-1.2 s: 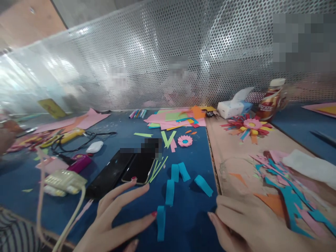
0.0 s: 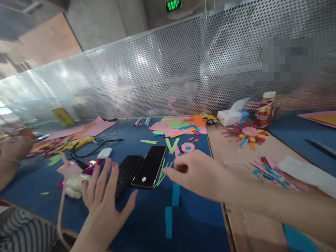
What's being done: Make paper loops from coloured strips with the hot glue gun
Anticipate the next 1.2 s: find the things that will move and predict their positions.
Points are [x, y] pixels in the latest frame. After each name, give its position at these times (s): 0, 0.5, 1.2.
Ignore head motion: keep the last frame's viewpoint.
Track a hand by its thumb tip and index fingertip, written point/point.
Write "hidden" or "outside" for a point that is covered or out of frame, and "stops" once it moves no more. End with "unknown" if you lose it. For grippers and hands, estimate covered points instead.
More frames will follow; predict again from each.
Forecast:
left hand: [132, 185]/[119, 164] [138, 191]/[121, 165] [139, 193]/[129, 165]
right hand: [166, 170]/[184, 181] [131, 190]/[163, 178] [134, 188]/[167, 182]

